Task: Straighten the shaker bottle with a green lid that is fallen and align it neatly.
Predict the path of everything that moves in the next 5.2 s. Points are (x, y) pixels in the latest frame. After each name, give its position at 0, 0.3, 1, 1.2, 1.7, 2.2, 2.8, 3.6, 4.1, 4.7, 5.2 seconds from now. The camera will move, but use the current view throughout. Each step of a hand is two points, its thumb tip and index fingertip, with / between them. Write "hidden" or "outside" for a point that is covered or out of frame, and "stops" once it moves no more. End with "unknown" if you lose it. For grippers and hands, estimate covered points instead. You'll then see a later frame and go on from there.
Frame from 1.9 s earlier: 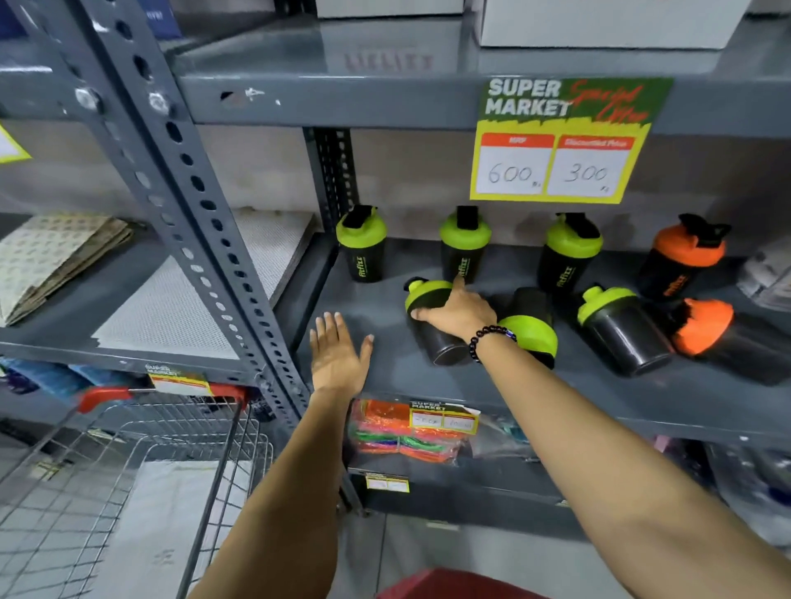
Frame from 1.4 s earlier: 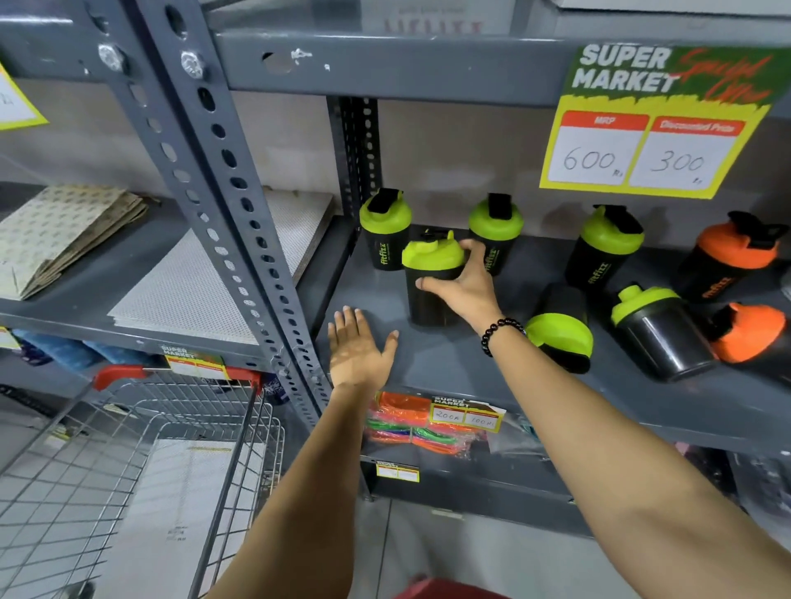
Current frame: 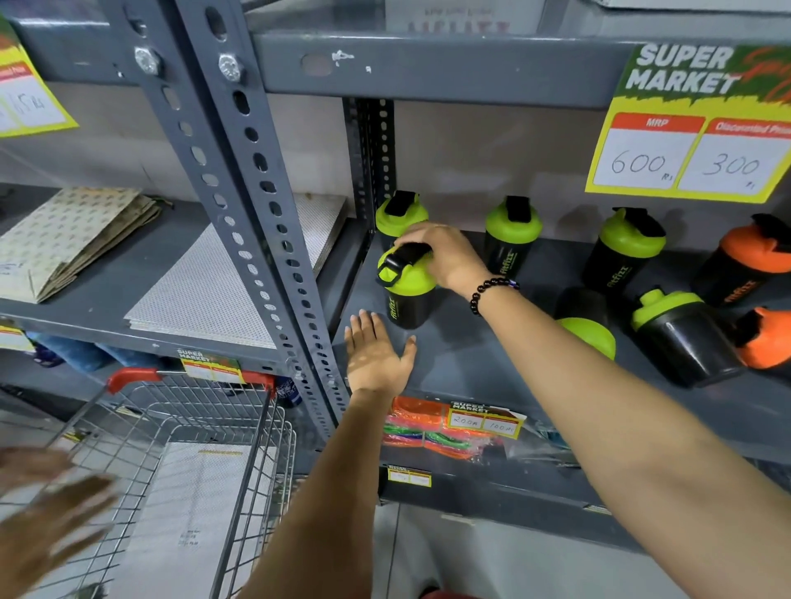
black shaker bottle with green lid: (585, 325) (585, 325) (585, 325) (585, 325) (568, 333) (578, 322) (539, 300) (530, 293) (515, 299) stops
left hand: (408, 335)/(369, 310) (408, 335)/(369, 310) (408, 334)/(368, 310) (409, 338)/(370, 314) (476, 363)/(438, 333) (495, 343)/(463, 312) (490, 342)/(462, 313) (491, 343)/(463, 313) (491, 343)/(463, 314) (527, 366)/(502, 342) (604, 365)/(570, 332)
right hand: (438, 256)/(403, 238) (386, 250)/(429, 240) (395, 276)/(413, 225) (418, 258)/(444, 216) (549, 321)/(617, 302) (560, 299)/(610, 307) (528, 245)/(555, 260) (534, 304)/(534, 253) (541, 309)/(511, 264) (643, 325)/(666, 277) (666, 356)/(724, 335)

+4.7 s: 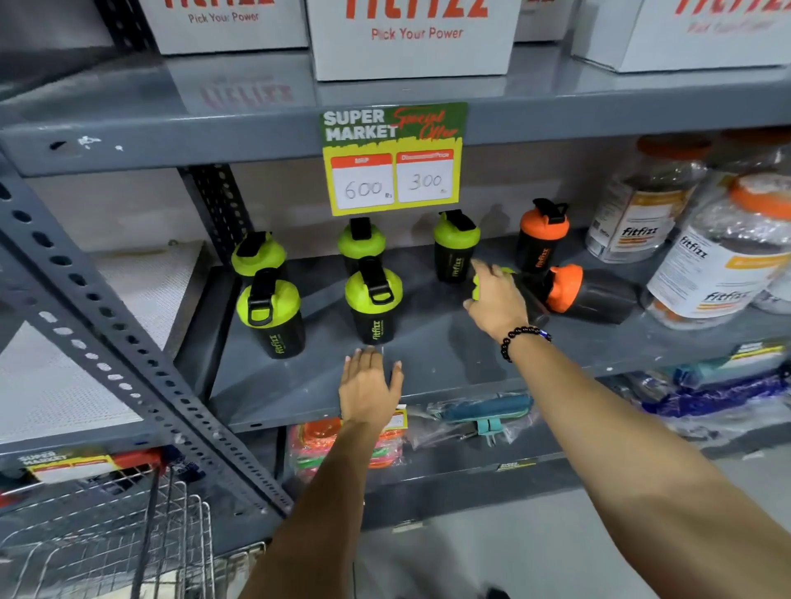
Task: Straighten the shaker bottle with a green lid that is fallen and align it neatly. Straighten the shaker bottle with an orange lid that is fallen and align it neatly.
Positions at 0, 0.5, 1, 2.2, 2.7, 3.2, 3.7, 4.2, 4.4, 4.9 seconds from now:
black shaker bottle with green lid: (513, 294) (506, 294) (478, 278) (487, 293) stops
black shaker bottle with orange lid: (590, 294) (590, 294) (590, 294) (590, 294) (590, 294) (590, 294) (572, 292) (583, 280) (585, 281) (572, 276)
left hand: (395, 361)/(374, 346) (457, 342)/(428, 322) (454, 340)/(426, 322) (455, 340)/(426, 323) (455, 339)/(426, 322) (462, 337)/(429, 320) (483, 330)/(449, 315) stops
right hand: (469, 301)/(476, 260) (496, 321)/(532, 294) (476, 299)/(484, 288) (497, 262)/(470, 260) (479, 266)/(492, 249) (519, 252)/(529, 230) (566, 316)/(566, 263) (578, 287)/(611, 258) (577, 263)/(615, 240) (597, 257)/(570, 250)

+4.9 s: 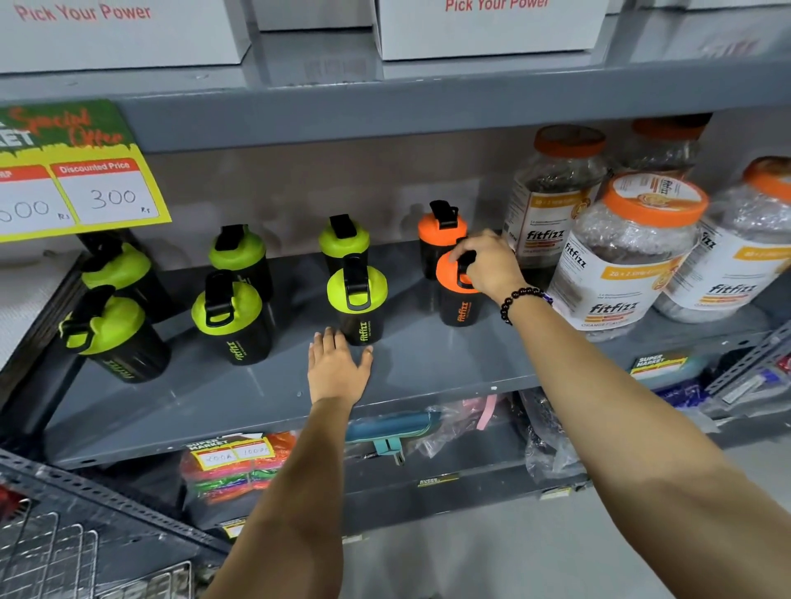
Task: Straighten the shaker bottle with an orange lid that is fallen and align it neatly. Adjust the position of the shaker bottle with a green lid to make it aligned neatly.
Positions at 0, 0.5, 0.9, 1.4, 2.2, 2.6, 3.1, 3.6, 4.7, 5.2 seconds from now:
left hand: (365, 345)/(334, 329) (367, 343)/(333, 324) (381, 322)/(333, 267) (372, 316)/(356, 264) (370, 324)/(355, 271) (370, 325)/(354, 271) (359, 335)/(321, 273) (267, 330)/(231, 272) (124, 340)/(95, 289) (109, 351)/(79, 298)
right hand: (478, 267)/(451, 259) (452, 277)/(467, 245) (454, 308)/(477, 245) (466, 304)/(474, 253) (467, 315)/(476, 261) (468, 315)/(476, 261) (474, 326)/(501, 258) (404, 333)/(449, 295) (212, 336)/(219, 280) (198, 349)/(204, 290)

